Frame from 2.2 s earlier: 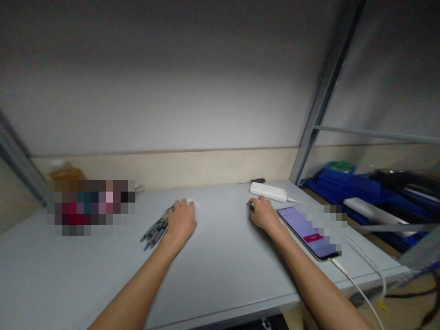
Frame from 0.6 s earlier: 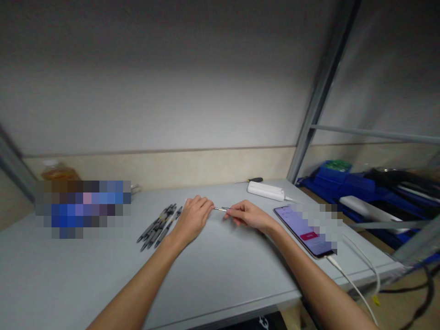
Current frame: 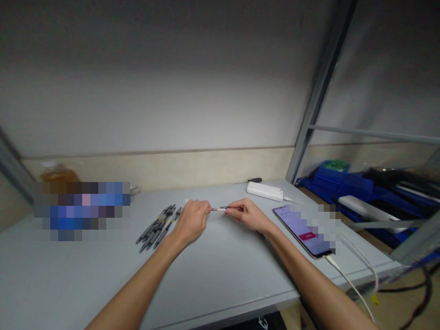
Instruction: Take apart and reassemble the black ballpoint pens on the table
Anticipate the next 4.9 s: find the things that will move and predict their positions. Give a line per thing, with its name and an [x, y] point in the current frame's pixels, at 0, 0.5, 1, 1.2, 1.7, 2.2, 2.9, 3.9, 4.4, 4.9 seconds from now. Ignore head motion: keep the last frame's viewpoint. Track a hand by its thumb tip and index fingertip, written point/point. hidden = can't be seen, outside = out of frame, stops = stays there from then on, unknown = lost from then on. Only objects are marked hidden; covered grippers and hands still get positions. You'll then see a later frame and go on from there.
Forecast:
black ballpoint pen: [217, 210] [217, 207] [217, 203] [217, 205] [219, 206] [218, 205] [221, 198] [219, 194] stops
left hand: [209, 207]/[208, 214] [210, 208]/[211, 207] [207, 205]/[209, 207] [207, 205]/[209, 209] [207, 205]/[209, 210] [207, 204]/[208, 211] [206, 201]/[206, 207] [200, 193]/[195, 207] stops
right hand: [225, 211]/[229, 221] [226, 207]/[223, 208] [227, 202]/[226, 209] [227, 205]/[227, 207] [226, 209]/[227, 205] [228, 202]/[228, 206] [235, 197]/[235, 193] [241, 192]/[240, 188] stops

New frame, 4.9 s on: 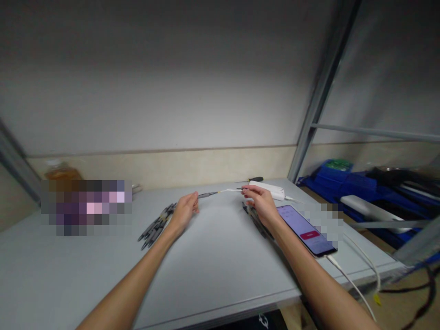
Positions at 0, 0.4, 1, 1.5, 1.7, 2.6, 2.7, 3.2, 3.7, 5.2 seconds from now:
black ballpoint pen: [219, 192] [220, 193] [221, 199] [222, 201] [223, 201] [221, 197] [221, 199] [221, 200] [221, 197] [220, 202]
left hand: [200, 192]/[193, 205] [201, 192]/[194, 206] [206, 198]/[203, 210] [207, 201]/[205, 209] [208, 202]/[206, 210] [205, 199]/[204, 207] [206, 199]/[204, 207] [205, 199]/[203, 207] [205, 198]/[203, 207] [204, 202]/[202, 213]
right hand: [243, 191]/[242, 189] [242, 192]/[241, 189] [233, 197]/[232, 196] [233, 193]/[235, 211] [235, 190]/[237, 211] [231, 197]/[231, 191] [231, 198]/[231, 199] [232, 195]/[233, 201] [231, 197]/[231, 192] [232, 197]/[238, 207]

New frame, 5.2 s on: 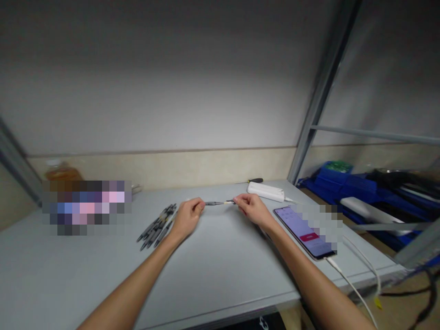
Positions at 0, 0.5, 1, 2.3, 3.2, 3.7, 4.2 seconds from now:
black ballpoint pen: [220, 204] [224, 198] [242, 208] [247, 211] [240, 206] [242, 205] hidden
left hand: [204, 203]/[202, 214] [211, 206]/[211, 213] [213, 208]/[214, 207] [211, 213]/[213, 218] [210, 214]/[212, 219] [198, 208]/[200, 205] [184, 211]/[185, 209]
right hand: [233, 198]/[238, 208] [237, 194]/[237, 190] [244, 187]/[245, 182] [241, 191]/[241, 183] [240, 210]/[240, 205] [245, 209]/[241, 204] [241, 205]/[240, 205]

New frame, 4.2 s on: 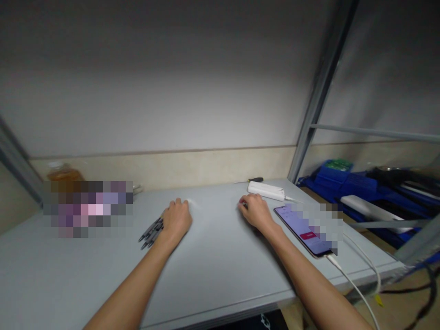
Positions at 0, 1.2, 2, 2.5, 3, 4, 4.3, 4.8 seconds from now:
left hand: [184, 210]/[185, 209] [214, 212]/[216, 214] [214, 217]/[210, 222] [205, 205]/[208, 211] [208, 206]/[207, 216] [209, 207]/[208, 218] [210, 206]/[210, 201] [208, 204]/[207, 198]
right hand: [241, 204]/[240, 204] [230, 202]/[229, 206] [228, 211]/[229, 217] [227, 205]/[226, 212] [225, 210]/[224, 206] [227, 209]/[227, 208] [231, 204]/[228, 199] [233, 200]/[232, 195]

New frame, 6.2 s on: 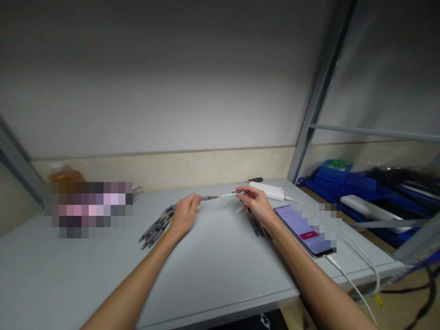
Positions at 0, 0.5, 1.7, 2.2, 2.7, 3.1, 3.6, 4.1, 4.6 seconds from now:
black ballpoint pen: [219, 196] [220, 201] [220, 200] [221, 199] [220, 200] [222, 201] [223, 203] [223, 200] [227, 202]
left hand: [199, 196]/[199, 206] [204, 201]/[204, 208] [207, 200]/[204, 198] [206, 200]/[204, 199] [206, 201]/[204, 201] [211, 207]/[207, 206] [206, 206]/[209, 207] [212, 208]/[214, 208] [216, 212]/[217, 215]
right hand: [238, 195]/[235, 190] [231, 198]/[230, 205] [230, 198]/[228, 196] [229, 202]/[228, 196] [229, 202]/[228, 197] [232, 198]/[231, 201] [232, 198]/[234, 208] [236, 190]/[237, 198] [234, 192]/[233, 195]

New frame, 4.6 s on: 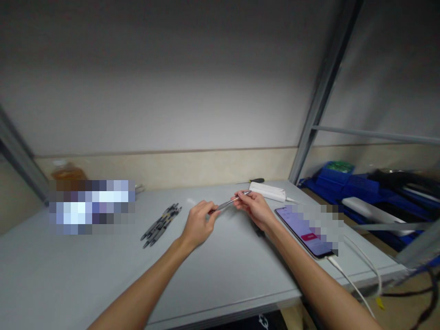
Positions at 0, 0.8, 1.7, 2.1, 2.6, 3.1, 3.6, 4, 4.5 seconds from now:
black ballpoint pen: [230, 202] [232, 202] [257, 214] [257, 214] [257, 215] [255, 213] [243, 210] [242, 207] hidden
left hand: [219, 211]/[219, 214] [221, 212]/[218, 224] [214, 206]/[211, 212] [205, 206]/[205, 211] [208, 211]/[208, 216] stops
right hand: [237, 192]/[236, 195] [239, 189]/[238, 192] [252, 183]/[254, 183] [250, 183]/[252, 181] [252, 182]/[252, 183] [248, 184]/[250, 183] [238, 194]/[235, 186] [240, 208]/[240, 196] [243, 209]/[243, 203]

